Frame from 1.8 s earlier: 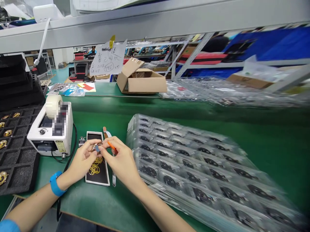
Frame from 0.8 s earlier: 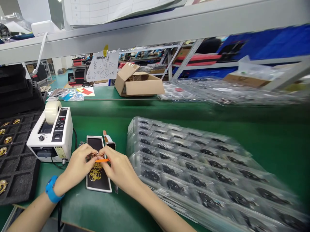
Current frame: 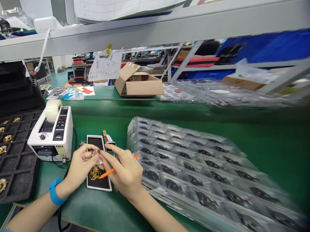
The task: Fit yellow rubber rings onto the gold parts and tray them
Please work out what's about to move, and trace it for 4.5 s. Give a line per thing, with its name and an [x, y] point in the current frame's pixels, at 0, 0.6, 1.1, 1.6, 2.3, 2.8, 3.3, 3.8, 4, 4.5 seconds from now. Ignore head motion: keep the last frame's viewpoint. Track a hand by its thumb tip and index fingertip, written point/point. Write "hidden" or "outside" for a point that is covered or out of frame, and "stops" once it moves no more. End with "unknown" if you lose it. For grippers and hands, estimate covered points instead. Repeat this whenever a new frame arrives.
orange stick tool: [118, 168] [117, 170] [117, 170] [118, 171] [117, 173] [115, 166] [111, 162] [109, 157] [114, 159] [110, 153]
gold watch case: [97, 156] [97, 157] [98, 159] [98, 159] [98, 156] [95, 156] [94, 154] [93, 152] [96, 152] [95, 149]
left hand: [103, 154]/[98, 152] [103, 158]/[104, 151] [100, 159]/[104, 153] [100, 160]/[104, 153] [99, 154]/[95, 154] [99, 156]/[95, 157] [98, 158]/[94, 158] [99, 156]/[95, 155] [102, 153]/[98, 154] [99, 149]/[98, 153]
right hand: [105, 156]/[100, 153] [105, 158]/[100, 157] [103, 159]/[99, 157] [105, 158]/[101, 157] [107, 159]/[106, 151] [102, 156]/[100, 163] [99, 156]/[104, 166] [99, 154]/[104, 164] [100, 149]/[107, 162] [100, 149]/[104, 158]

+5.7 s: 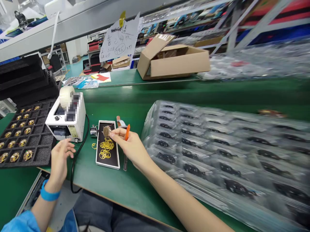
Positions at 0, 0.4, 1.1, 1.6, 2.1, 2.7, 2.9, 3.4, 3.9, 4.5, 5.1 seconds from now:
orange stick tool: [127, 133] [126, 133] [122, 136] [122, 135] [122, 135] [123, 135] [121, 137] [114, 144] [118, 113] [130, 102] [148, 131]
gold watch case: [107, 131] [105, 131] [103, 128] [102, 126] [101, 127] [101, 126] [101, 131] [90, 139] [103, 118] [106, 100] [106, 100]
gold watch case: hidden hidden hidden hidden hidden hidden hidden hidden hidden [31, 125] [99, 125]
piece of clear tape: hidden [59, 132] [103, 132] [105, 132] [105, 133] [105, 132] hidden hidden hidden hidden hidden
left hand: [69, 139]/[73, 140] [60, 131]/[60, 135] [104, 132]/[101, 140] [104, 133]/[102, 140] [104, 133]/[101, 139] [99, 130]/[99, 131] [107, 136]/[110, 134] [116, 151]/[114, 142] [33, 120]/[35, 117] [34, 121]/[30, 123] [98, 123]/[101, 118]
right hand: [108, 133]/[110, 137] [108, 133]/[111, 137] [111, 132]/[113, 137] [111, 132]/[113, 137] [110, 132]/[113, 138] [111, 132]/[113, 137] [110, 133]/[112, 139] [105, 141]/[105, 143] [110, 118]/[116, 122] [125, 103]/[126, 106] [144, 119]/[123, 128]

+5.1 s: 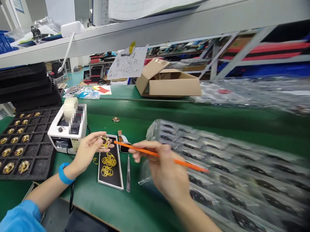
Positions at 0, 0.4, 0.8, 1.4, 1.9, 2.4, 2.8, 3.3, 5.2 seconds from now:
orange stick tool: [160, 157] [131, 164] [120, 178] [129, 169] [133, 170] [139, 170] [121, 162] [131, 161] hidden
gold watch case: [105, 141] [102, 139] [101, 141] [107, 147] [108, 148] [104, 151] [110, 152] [112, 152] [105, 147]
left hand: [105, 140]/[106, 134] [102, 142]/[103, 134] [106, 143]/[102, 135] [115, 152]/[110, 141] [112, 150]/[110, 143] [112, 151]/[108, 149] [114, 159]/[115, 147] [110, 157]/[116, 147] [111, 154]/[105, 141]
right hand: [156, 143]/[131, 149] [118, 157]/[110, 156] [110, 170]/[103, 166] [119, 158]/[110, 151] [122, 158]/[112, 151] [127, 157]/[116, 155] [117, 153]/[114, 151] [115, 157]/[116, 163] unknown

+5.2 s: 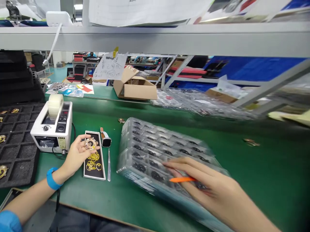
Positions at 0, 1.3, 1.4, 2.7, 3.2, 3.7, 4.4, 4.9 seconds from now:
orange stick tool: hidden [109, 145] [107, 145] [117, 165] [115, 163] [104, 149] [108, 145] [108, 143]
left hand: [97, 149]/[91, 138] [98, 155]/[99, 142] [99, 152]/[98, 142] [92, 142]/[84, 144] [92, 142]/[85, 144] [92, 149]/[88, 150] [92, 147]/[87, 149] [92, 144]/[89, 144]

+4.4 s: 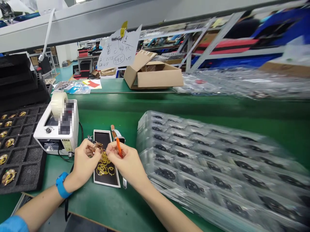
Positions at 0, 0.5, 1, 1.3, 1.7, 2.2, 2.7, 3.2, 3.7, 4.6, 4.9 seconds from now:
orange stick tool: [119, 148] [119, 144] [119, 147] [123, 166] [116, 156] [118, 158] [118, 161] [127, 159] [128, 160] [121, 161] [123, 156]
gold watch case: [95, 148] [95, 144] [98, 145] [100, 147] [98, 148] [100, 150] [101, 151] [99, 151] [101, 153] [102, 156] [103, 149]
left hand: [100, 150]/[95, 152] [99, 146]/[96, 146] [103, 146]/[99, 147] [103, 146]/[95, 147] [106, 148]/[101, 146] [104, 152]/[106, 143] [103, 152]/[107, 144] [104, 151]/[99, 149] [108, 152]/[105, 149] [100, 151]/[105, 154] [97, 159]/[99, 153]
right hand: [107, 151]/[109, 155] [109, 150]/[110, 154] [110, 148]/[108, 150] [110, 152]/[106, 151] [105, 147]/[103, 147] [106, 148]/[103, 150] [106, 151]/[103, 150] [111, 149]/[108, 149] [108, 152]/[106, 155] [106, 148]/[109, 159] [106, 151]/[111, 159]

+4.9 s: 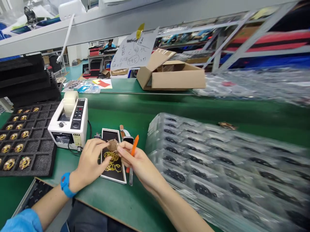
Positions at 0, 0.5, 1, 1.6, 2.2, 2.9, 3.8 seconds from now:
gold watch case: [112, 145] [115, 144] [123, 146] [127, 144] [123, 145] [122, 150] [116, 153]
piece of clear tape: hidden [64, 138] [108, 144] [116, 145] [115, 147] hidden hidden
left hand: [105, 154]/[108, 149] [64, 138]/[65, 142] [106, 144]/[100, 153] [115, 144]/[109, 152] [113, 144]/[108, 152] [119, 151]/[122, 147] [125, 163]/[125, 147]
right hand: [115, 146]/[119, 155] [117, 147]/[116, 152] [122, 146]/[121, 150] [126, 144]/[124, 150] [124, 145]/[123, 151] [121, 147]/[122, 154] [120, 150]/[121, 156]

